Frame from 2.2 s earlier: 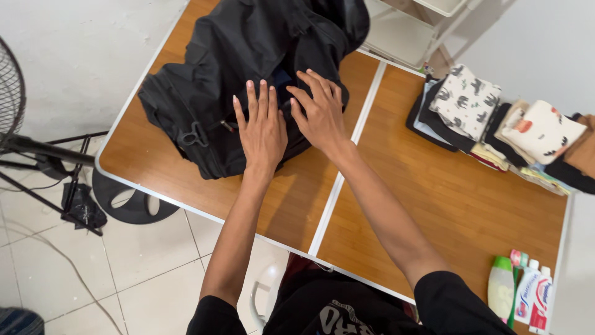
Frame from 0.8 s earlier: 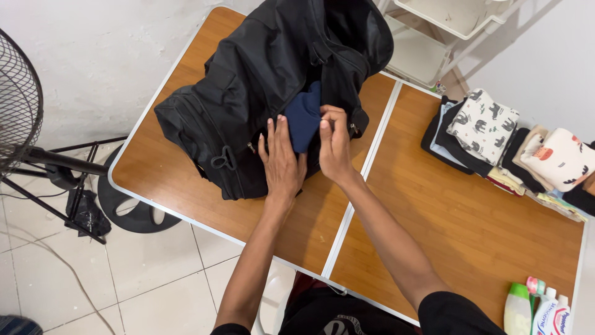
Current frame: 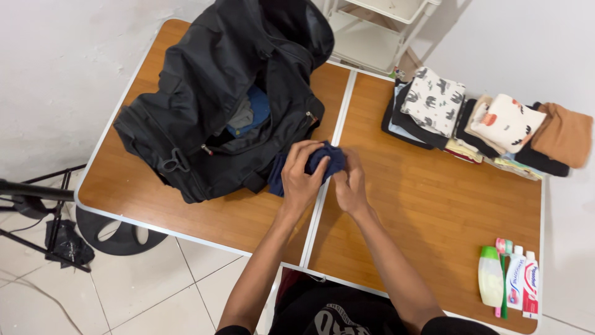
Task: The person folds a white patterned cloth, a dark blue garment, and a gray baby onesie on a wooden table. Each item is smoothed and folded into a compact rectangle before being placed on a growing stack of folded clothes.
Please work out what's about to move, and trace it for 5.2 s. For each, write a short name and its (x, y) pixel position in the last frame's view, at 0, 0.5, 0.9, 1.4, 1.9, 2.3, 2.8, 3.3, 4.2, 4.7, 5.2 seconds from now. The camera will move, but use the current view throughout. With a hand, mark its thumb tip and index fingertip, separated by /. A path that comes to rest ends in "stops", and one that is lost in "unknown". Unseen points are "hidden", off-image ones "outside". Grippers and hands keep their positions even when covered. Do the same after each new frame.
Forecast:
dark blue shorts with red car print: (307, 167) (335, 189) (356, 189) (376, 205) (378, 209) (409, 217) (411, 197) (401, 195) (401, 204) (402, 209) (400, 215)
left hand: (328, 157)/(320, 145) (362, 190)/(359, 178) (368, 207)/(380, 197) (372, 193)/(382, 193) (402, 227)/(403, 190) (384, 187)/(389, 180) (396, 173)/(404, 158) (388, 193)/(386, 167) (382, 220)/(387, 199) (387, 226)/(388, 200) (387, 235)/(385, 206)
right hand: (336, 165)/(336, 151) (371, 193)/(376, 181) (398, 204)/(403, 197) (424, 221)/(423, 216) (416, 209)/(421, 205) (442, 206)/(451, 200) (449, 196)/(470, 189) (417, 201)/(438, 188) (391, 222)/(396, 203) (400, 228)/(422, 207) (397, 233)/(411, 213)

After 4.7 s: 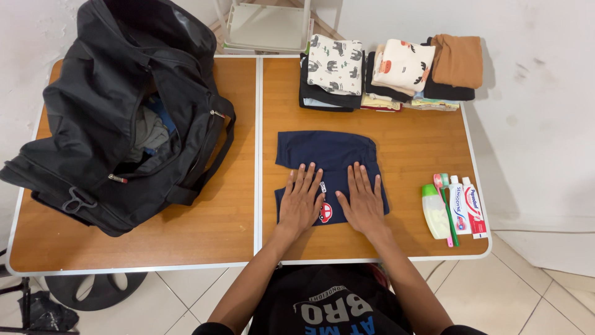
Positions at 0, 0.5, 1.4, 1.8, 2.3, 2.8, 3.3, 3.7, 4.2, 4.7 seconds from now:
dark blue shorts with red car print: (332, 174) (330, 180) (331, 187) (331, 193) (331, 192) (330, 194) (332, 198) (333, 197) (331, 194) (331, 190)
left hand: (324, 195)/(318, 170) (324, 204)/(315, 176) (326, 212)/(317, 184) (318, 186)/(314, 167) (318, 175)/(310, 154) (320, 180)/(310, 157) (328, 199)/(328, 187) (336, 248)/(333, 222) (327, 236)/(329, 228) (296, 233)/(306, 216)
right hand: (338, 193)/(353, 167) (335, 198)/(343, 175) (339, 205)/(343, 189) (328, 178)/(330, 162) (319, 173)/(328, 151) (343, 172)/(350, 155) (338, 209)/(336, 193) (341, 236)/(340, 214) (359, 232)/(352, 213) (382, 223)/(375, 207)

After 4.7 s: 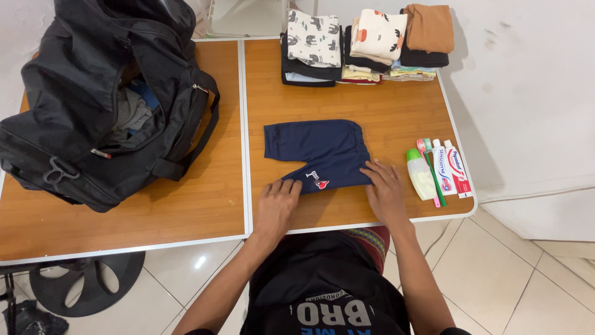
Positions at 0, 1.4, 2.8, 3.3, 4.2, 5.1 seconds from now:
dark blue shorts with red car print: (319, 156) (319, 143) (316, 140) (316, 140) stops
left hand: (287, 200)/(295, 182) (276, 127)/(269, 129) (277, 139)/(263, 123) (273, 148)/(261, 132) (271, 156)/(265, 141) (278, 143)/(267, 131)
right hand: (370, 186)/(362, 170) (356, 126)/(359, 120) (305, 121)/(305, 120) (308, 127)/(304, 121) (323, 124)/(322, 122) (318, 121)/(317, 114)

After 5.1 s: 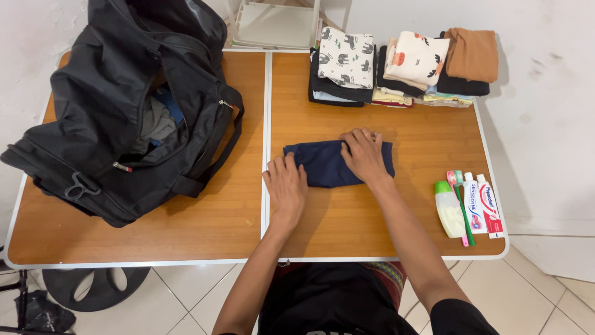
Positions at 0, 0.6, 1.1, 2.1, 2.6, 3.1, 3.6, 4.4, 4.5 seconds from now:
dark blue shorts with red car print: (337, 163) (337, 163) (338, 162) (337, 176) (335, 180) (334, 178) (339, 181) (347, 180) (347, 180)
left hand: (300, 167)/(291, 155) (319, 167)/(317, 147) (332, 171)/(316, 146) (332, 187)/(317, 158) (294, 183)/(284, 164) (293, 185)/(279, 176) (296, 190)/(288, 178) (318, 194)/(315, 177) (318, 195)/(314, 177)
right hand: (343, 146)/(342, 138) (329, 157)/(325, 146) (334, 166)/(334, 143) (343, 180)/(348, 154) (346, 185)/(348, 160) (318, 186)/(324, 166) (316, 190)/(321, 171) (323, 191)/(321, 177) (324, 191)/(323, 177)

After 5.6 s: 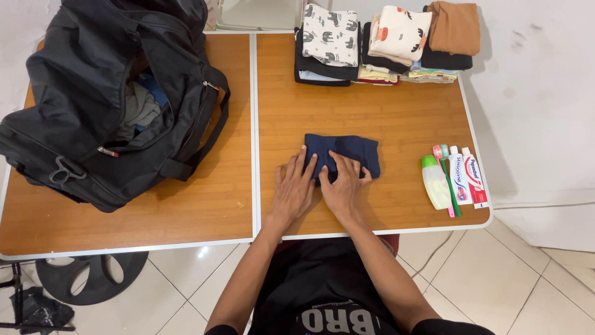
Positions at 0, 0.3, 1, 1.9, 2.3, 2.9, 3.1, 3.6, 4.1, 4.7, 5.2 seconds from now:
dark blue shorts with red car print: (341, 157) (341, 157) (341, 156) (342, 158) (341, 160) (322, 155) (314, 154) (304, 146) (319, 147) (326, 151) (327, 151)
left hand: (312, 181)/(313, 155) (315, 178)/(314, 155) (316, 158)/(313, 138) (313, 164)/(307, 139) (309, 165)/(295, 146) (293, 161)/(287, 151) (285, 158)/(281, 151) (301, 153)/(299, 141) (336, 175)/(339, 156) (333, 151)/(331, 132) (338, 158)/(333, 133)
right hand: (323, 168)/(330, 154) (329, 169)/(332, 153) (320, 154)/(323, 136) (322, 158)/(325, 137) (319, 158)/(325, 137) (298, 152)/(304, 133) (295, 148)/(298, 131) (309, 132)/(306, 127) (336, 144)/(340, 131) (344, 148)/(342, 136) (347, 151)/(341, 138)

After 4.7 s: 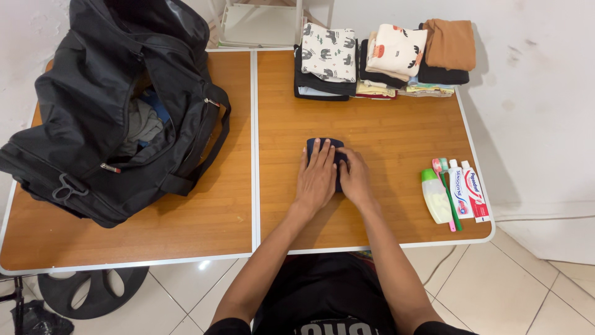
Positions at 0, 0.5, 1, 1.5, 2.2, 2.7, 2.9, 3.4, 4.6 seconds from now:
left hand: (333, 165)/(330, 146) (338, 171)/(333, 147) (343, 170)/(338, 147) (342, 171)/(338, 148) (339, 168)/(321, 149) (326, 185)/(304, 161) (324, 200)/(317, 163) (310, 183)/(319, 163) (312, 170)/(317, 147)
right hand: (344, 162)/(341, 149) (346, 164)/(340, 151) (353, 167)/(346, 151) (349, 170)/(346, 153) (348, 166)/(346, 158) (333, 182)/(335, 168) (328, 200)/(326, 175) (328, 198)/(328, 170) (338, 177)/(326, 148)

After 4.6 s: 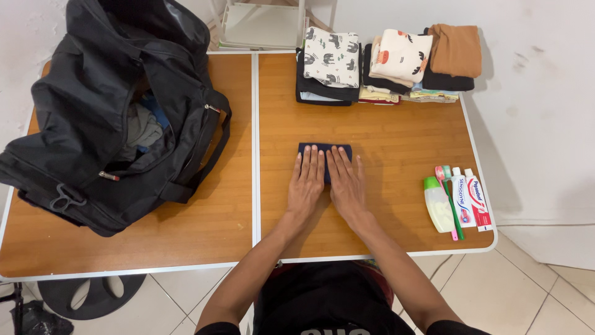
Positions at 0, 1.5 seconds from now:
dark blue shorts with red car print: (325, 163) (457, 48)
left hand: (315, 174)/(320, 151) (434, 64)/(458, 33)
right hand: (341, 181)/(329, 152) (469, 70)/(465, 37)

